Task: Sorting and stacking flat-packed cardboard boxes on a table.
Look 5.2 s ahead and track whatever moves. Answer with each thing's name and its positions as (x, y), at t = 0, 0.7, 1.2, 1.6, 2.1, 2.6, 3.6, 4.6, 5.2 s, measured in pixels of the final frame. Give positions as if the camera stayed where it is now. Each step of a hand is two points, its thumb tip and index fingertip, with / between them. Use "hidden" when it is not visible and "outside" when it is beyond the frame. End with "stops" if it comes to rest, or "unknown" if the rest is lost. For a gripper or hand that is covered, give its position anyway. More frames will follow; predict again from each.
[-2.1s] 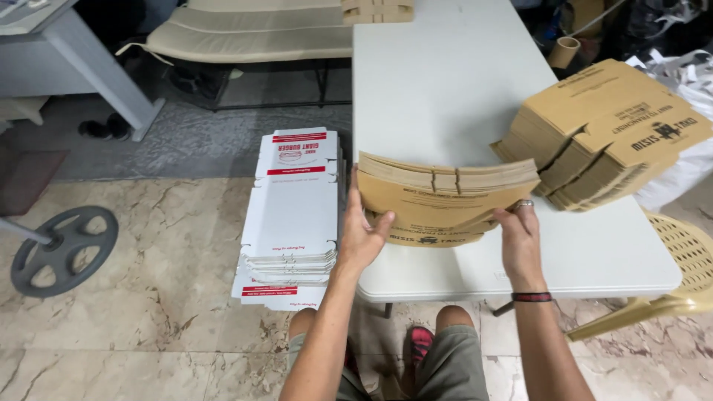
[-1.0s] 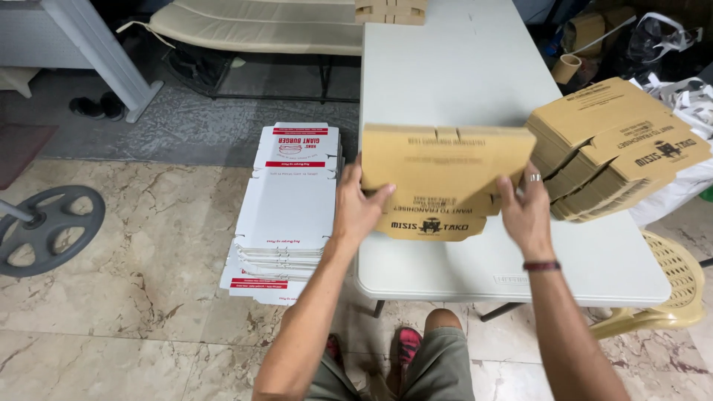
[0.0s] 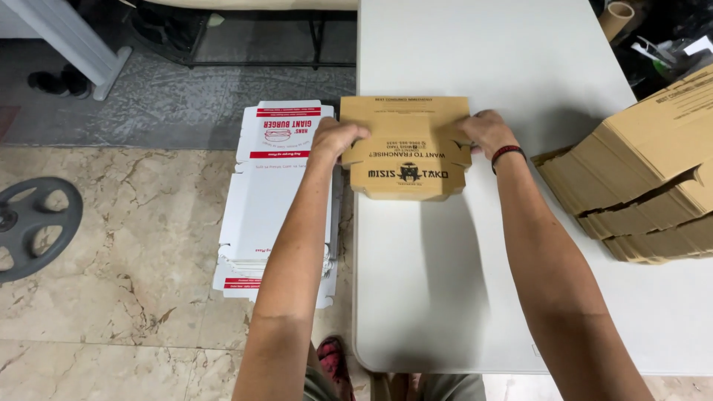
bundle of flat brown cardboard boxes: hidden hidden hidden outside outside outside (452, 332) (455, 344) (399, 388)
left hand: (370, 139)/(347, 132) (360, 103)/(316, 96) (670, 112)/(621, 77) (657, 131)/(634, 92) (683, 130)/(669, 104) outside (394, 338)/(369, 258) (386, 321)/(372, 276) outside/(324, 348)
right hand: (453, 128)/(467, 128) (475, 172)/(484, 163) outside outside outside outside (510, 357)/(543, 259) (399, 387)/(418, 263) (487, 397)/(524, 375)

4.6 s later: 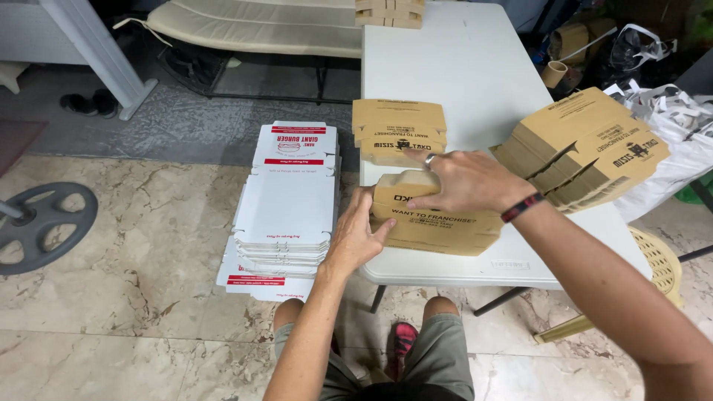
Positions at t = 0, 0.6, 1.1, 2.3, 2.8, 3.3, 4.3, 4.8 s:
bundle of flat brown cardboard boxes: (437, 217) (400, 250) (330, 347) (341, 399) outside outside stops
left hand: (390, 224)/(381, 193) (313, 274)/(345, 246) (298, 351)/(295, 322) (293, 331)/(298, 355) (272, 342)/(269, 379) (250, 360)/(249, 399) (238, 372)/outside (244, 368)/outside
right hand: (404, 213)/(414, 154) (456, 229)/(479, 230) (359, 316)/(413, 232) (306, 377)/(328, 358) (308, 372)/(311, 338) outside (366, 398)/(347, 383) outside/(346, 392)

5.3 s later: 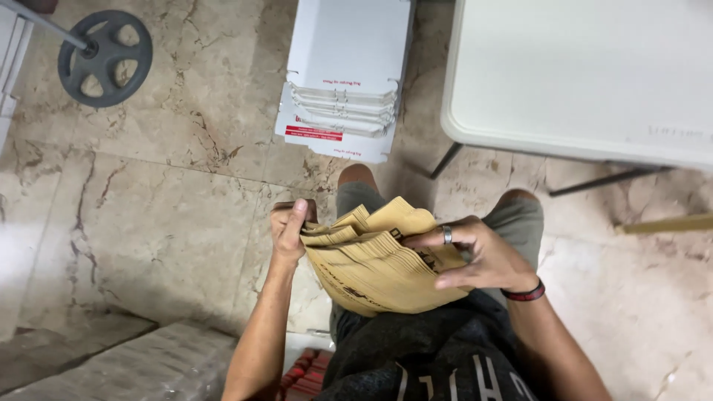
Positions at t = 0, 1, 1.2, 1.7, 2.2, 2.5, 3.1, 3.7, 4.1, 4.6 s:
right hand: (425, 264)/(404, 246) (418, 251)/(397, 231) (412, 265)/(392, 232) (414, 241)/(393, 220) (407, 267)/(387, 226) (408, 249)/(387, 214) (403, 269)/(386, 227) (410, 242)/(390, 220) (401, 267)/(387, 218) (403, 264)/(389, 218)

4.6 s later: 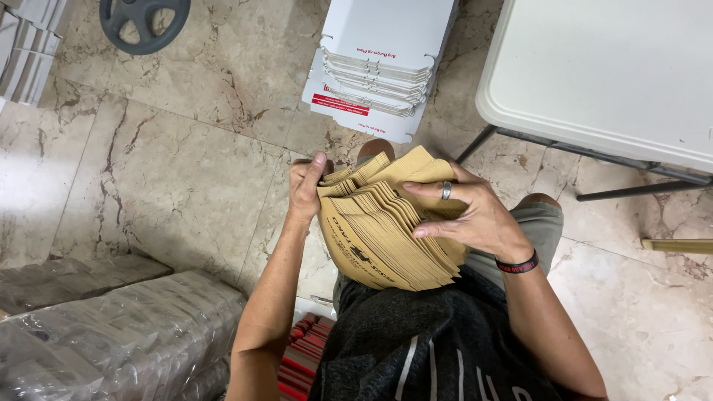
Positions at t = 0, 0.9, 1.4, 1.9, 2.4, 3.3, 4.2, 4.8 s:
left hand: (321, 158)/(320, 192) (326, 159)/(324, 192) (324, 157)/(324, 191) (329, 158)/(325, 191) (327, 158)/(324, 191) (330, 157)/(326, 190) (333, 149)/(325, 182) (327, 147)/(322, 183)
right hand: (416, 239)/(407, 190) (403, 248)/(397, 189) (409, 230)/(400, 184) (403, 246)/(393, 191) (405, 241)/(394, 191) (400, 248)/(389, 197) (391, 241)/(391, 194) (395, 222)/(389, 185)

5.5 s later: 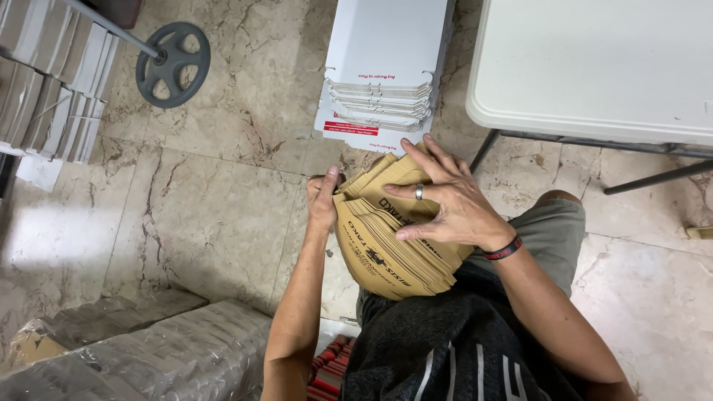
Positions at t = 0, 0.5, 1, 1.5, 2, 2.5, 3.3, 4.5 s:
right hand: (396, 241)/(386, 194) (408, 213)/(389, 192) (399, 248)/(389, 203) (407, 223)/(389, 191) (394, 254)/(387, 205) (403, 225)/(386, 187) (394, 254)/(383, 205) (387, 261)/(377, 215)

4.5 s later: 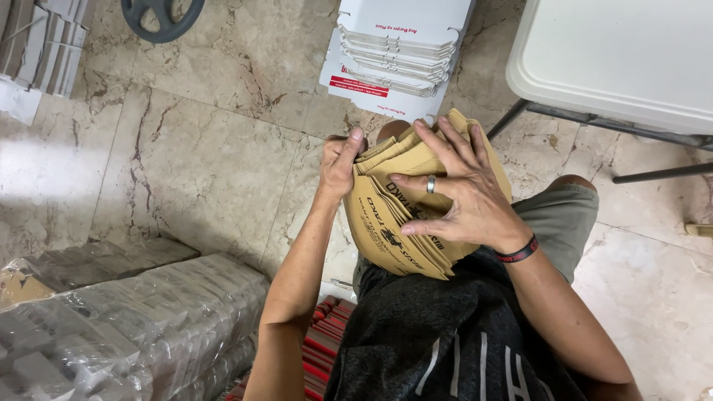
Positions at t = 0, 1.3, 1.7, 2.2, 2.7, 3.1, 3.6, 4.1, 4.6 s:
bundle of flat brown cardboard boxes: (418, 197) (423, 205) (462, 168) (448, 162) (433, 157) outside outside outside outside
few flat brown cardboard box sheets: hidden hidden (410, 204) outside outside stops
left hand: (360, 133)/(355, 168) (384, 113)/(407, 137) (437, 126)/(425, 116) (408, 166)/(421, 136) (350, 167)/(359, 125) outside outside outside (560, 20)/outside
right hand: (400, 237)/(393, 186) (425, 205)/(432, 191) (470, 203)/(468, 188) outside outside outside outside outside outside

